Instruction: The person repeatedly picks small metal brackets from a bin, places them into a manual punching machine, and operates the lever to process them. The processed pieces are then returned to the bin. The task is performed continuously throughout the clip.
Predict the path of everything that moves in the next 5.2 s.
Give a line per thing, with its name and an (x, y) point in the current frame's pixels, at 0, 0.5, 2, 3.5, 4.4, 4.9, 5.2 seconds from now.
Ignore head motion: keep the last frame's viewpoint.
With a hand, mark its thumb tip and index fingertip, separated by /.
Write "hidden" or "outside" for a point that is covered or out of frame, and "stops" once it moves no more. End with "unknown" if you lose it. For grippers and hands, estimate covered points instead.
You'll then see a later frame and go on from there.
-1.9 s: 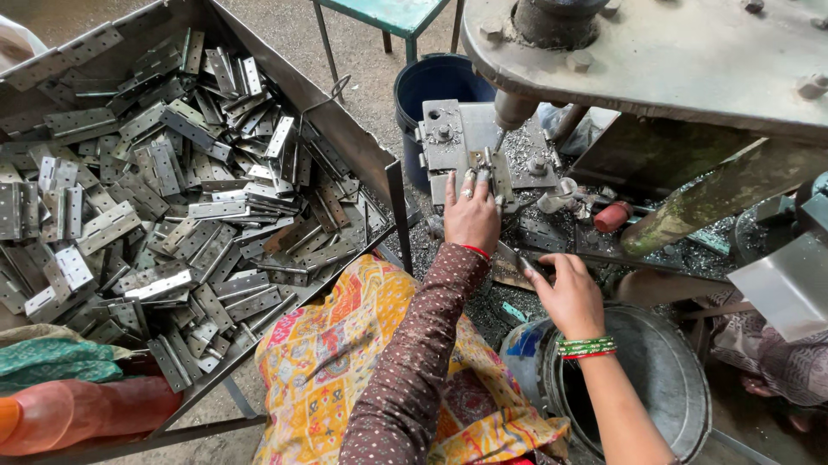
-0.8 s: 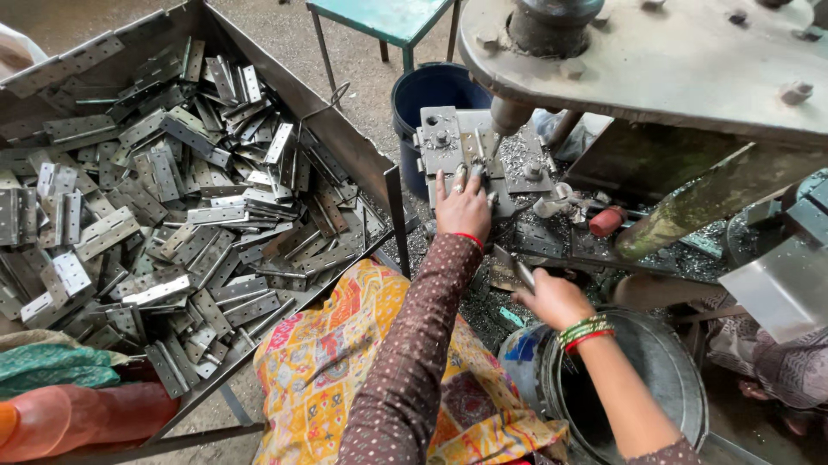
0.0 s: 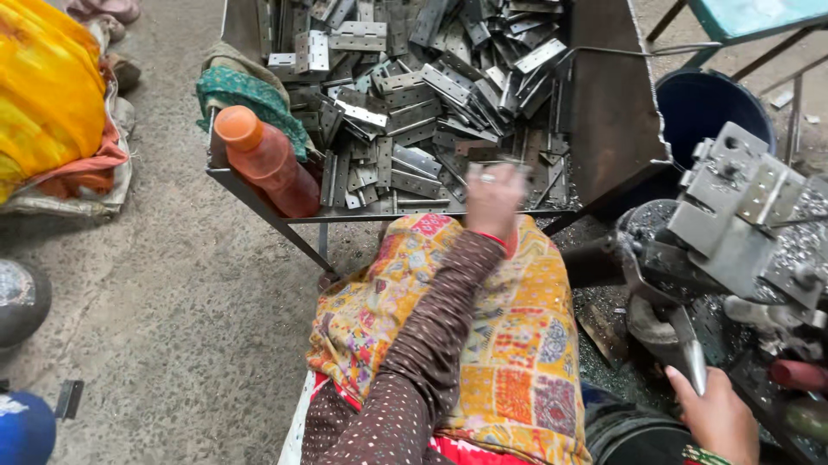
metal machine lever: (690, 351) (687, 345) (628, 352) (632, 354) (661, 347) stops
steel hinge: hidden (420, 158) (695, 232) (731, 194) (709, 263) (671, 215) (693, 245)
left hand: (512, 186)/(520, 169) (410, 155)/(423, 149) (717, 266)/(704, 232) (713, 234)/(703, 230) (730, 292)/(728, 287) (682, 247)/(669, 211) (709, 280)/(697, 243)
right hand: (672, 372)/(697, 382) (666, 362)/(686, 377) (614, 366)/(631, 372) (614, 365)/(631, 380) (677, 355)/(705, 361) (679, 357)/(700, 359) (675, 355)/(696, 357)

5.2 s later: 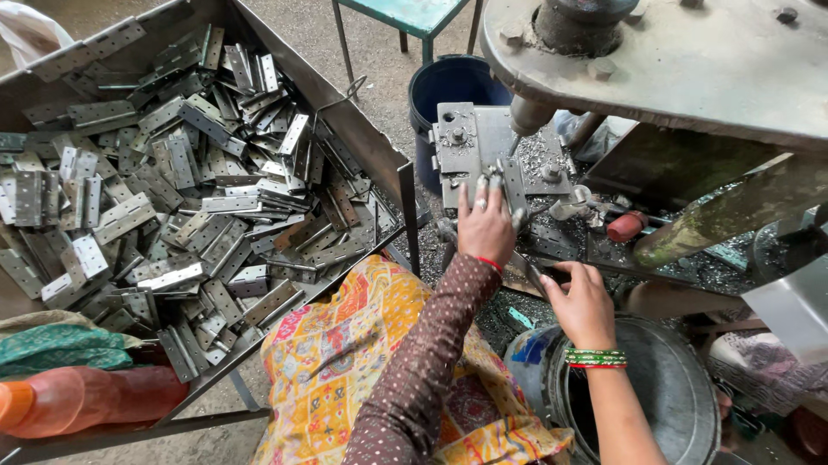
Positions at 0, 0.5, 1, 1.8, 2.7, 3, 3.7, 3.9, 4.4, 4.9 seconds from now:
metal machine lever: (533, 276) (528, 296) (529, 298) (540, 282) (571, 256) (575, 257) (565, 261) (562, 261) (541, 275) (538, 284)
steel hinge: (502, 186) (498, 176) (499, 162) (499, 135) (493, 128) stops
steel hinge: hidden hidden hidden hidden hidden (266, 240) (273, 247) (274, 246) (340, 203) (499, 194)
left hand: (521, 207)/(496, 186) (503, 202)/(495, 189) (502, 198)/(496, 193) (508, 179)/(499, 175) (264, 227)/(249, 205) (264, 231)/(264, 223) (277, 252)/(267, 242) (274, 253)/(266, 238) (332, 216)/(330, 215) (508, 231)/(501, 198)
right hand: (544, 277)/(560, 266) (522, 316)/(541, 303) (521, 320)/(538, 317) (531, 303)/(556, 303) (567, 280)/(586, 283) (568, 283)/(587, 286) (558, 284)/(579, 287) (556, 284)/(576, 288) (536, 296)/(563, 303) (530, 301)/(555, 299)

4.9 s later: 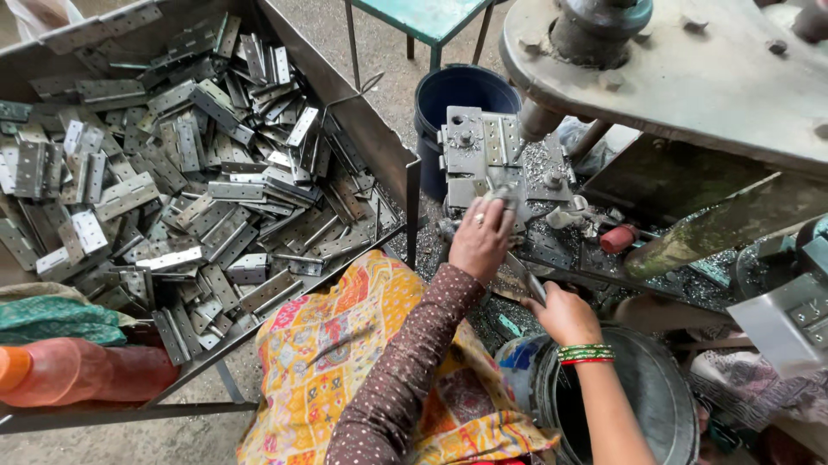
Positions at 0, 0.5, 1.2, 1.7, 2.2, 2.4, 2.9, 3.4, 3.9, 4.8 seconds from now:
metal machine lever: (533, 284) (531, 267) (528, 280) (526, 287) (530, 289) (525, 294) (525, 296) (533, 280) stops
steel hinge: (502, 142) (502, 142) (502, 142) (502, 142) (497, 119) (494, 112) hidden hidden hidden hidden
steel hinge: (502, 194) (501, 180) (499, 180) (501, 176) (500, 162) (500, 148) (500, 139) (504, 193) (489, 175) (505, 188)
left hand: (508, 230)/(504, 198) (520, 199)/(497, 182) (501, 202)/(495, 183) (507, 201)/(496, 188) (502, 192)/(497, 186) (501, 184)/(496, 189) (504, 175)/(498, 178) (505, 234)/(500, 223) (499, 212)/(496, 203) (516, 215)/(496, 198)
right hand: (524, 300)/(548, 300) (524, 284)/(545, 283) (523, 299)/(543, 301) (519, 307)/(541, 308) (520, 307)/(539, 307) (518, 313)/(541, 315) (518, 311)/(541, 316) (546, 267)/(559, 265) (557, 265)/(574, 260) (547, 270)/(561, 263)

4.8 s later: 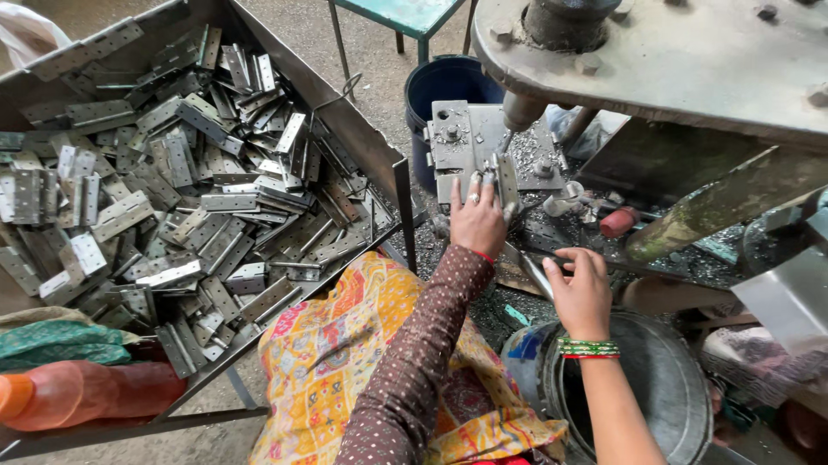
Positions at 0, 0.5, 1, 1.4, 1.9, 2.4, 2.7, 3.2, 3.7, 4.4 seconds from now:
metal machine lever: (534, 274) (524, 294) (525, 291) (530, 278) (535, 275) (549, 261) (554, 253) (551, 255) (534, 270) (531, 263)
steel hinge: (498, 180) (496, 172) (494, 157) (489, 141) (491, 129) stops
steel hinge: hidden hidden hidden hidden hidden hidden hidden (276, 236) (413, 175) (493, 172)
left hand: (512, 206)/(490, 190) (495, 200)/(490, 192) (496, 192)/(491, 187) (495, 182)/(490, 180) (504, 171)/(495, 173) (410, 211)/(399, 192) (288, 236)/(266, 220) (267, 237)/(271, 234) (396, 199)/(383, 165) (507, 196)/(489, 188)
right hand: (546, 260)/(560, 252) (514, 314)/(537, 303) (519, 311)/(538, 306) (524, 296)/(547, 292) (528, 296)/(551, 294) (548, 282)/(570, 288) (548, 272)/(569, 279) (547, 275)/(567, 282) (527, 287)/(554, 289) (521, 279)/(546, 276)

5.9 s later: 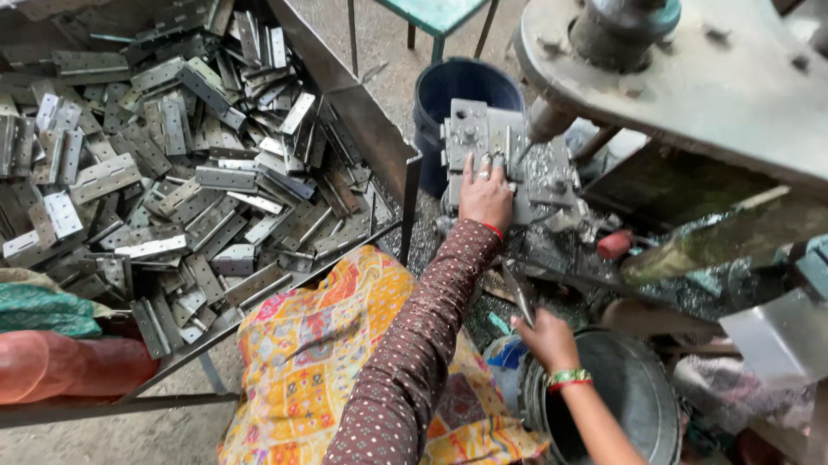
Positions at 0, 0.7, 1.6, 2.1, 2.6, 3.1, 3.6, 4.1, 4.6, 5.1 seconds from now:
metal machine lever: (523, 300) (526, 292) (540, 289) (537, 288) (521, 300) (520, 300) (521, 303) (526, 297) (552, 265) (555, 268)
steel hinge: (507, 149) (504, 138) (493, 174) (507, 182) (507, 180) (507, 165) (505, 150) (511, 138) (505, 131) (505, 131)
left hand: (508, 187)/(499, 181) (511, 178)/(498, 186) (501, 208)/(504, 182) (515, 214)/(499, 211) (507, 210)/(501, 200) (511, 199)/(500, 198) (512, 196)/(500, 203) (513, 200)/(509, 201) (293, 223)/(274, 207) (275, 223)/(265, 204)
right hand: (509, 323)/(531, 331) (518, 308)/(539, 313) (558, 271)/(572, 264) (550, 275)/(563, 271) (510, 319)/(532, 310) (509, 319)/(530, 319) (509, 320)/(528, 318) (520, 319)/(538, 324) (547, 286)/(565, 294) (547, 288)/(563, 295)

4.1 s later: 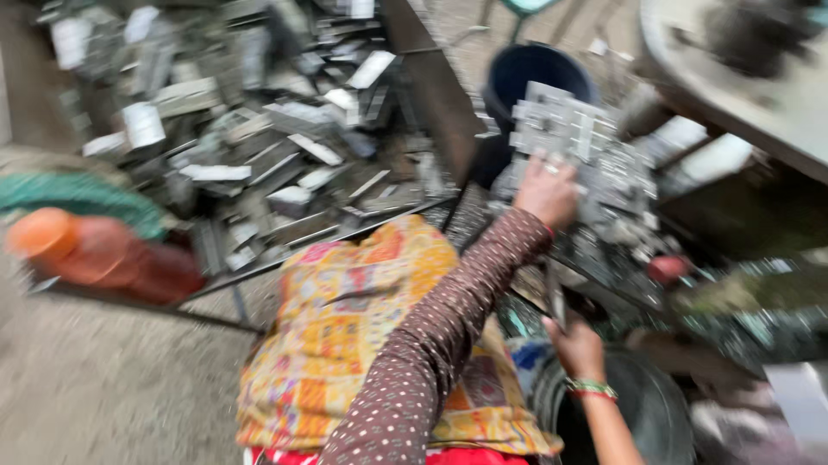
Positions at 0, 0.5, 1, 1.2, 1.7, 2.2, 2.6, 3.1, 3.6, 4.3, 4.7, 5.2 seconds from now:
metal machine lever: (556, 300) (593, 273) (595, 276) (594, 276) (576, 280) (563, 288) (562, 291) (561, 290) (560, 289) (559, 294) (565, 288) (567, 287)
steel hinge: (582, 134) (580, 125) (580, 125) (580, 125) (580, 125) (580, 125) (580, 125) (578, 122) (581, 111) hidden hidden hidden
steel hinge: hidden hidden (320, 162) (315, 165) (359, 160) (565, 193) (567, 176) (568, 171) (572, 158) (577, 130) (572, 146) (586, 201)
left hand: (570, 198)/(565, 199) (344, 178)/(329, 159) (327, 175)/(320, 154) (319, 169)/(319, 151) (353, 173)/(352, 149) (566, 227)/(551, 196) (565, 204)/(554, 193) (561, 203)/(554, 200) (560, 194)/(554, 200) (571, 171)/(562, 177) (570, 188)/(559, 193) (581, 217)/(579, 214)
right hand: (546, 320)/(562, 329) (583, 293)/(598, 305) (583, 295)/(597, 305) (581, 295)/(592, 306) (564, 299)/(582, 313) (551, 303)/(574, 310) (548, 303)/(571, 311) (546, 307)/(570, 312) (548, 307)/(570, 315) (545, 312)/(566, 325) (562, 296)/(578, 302) (586, 282)/(610, 278)

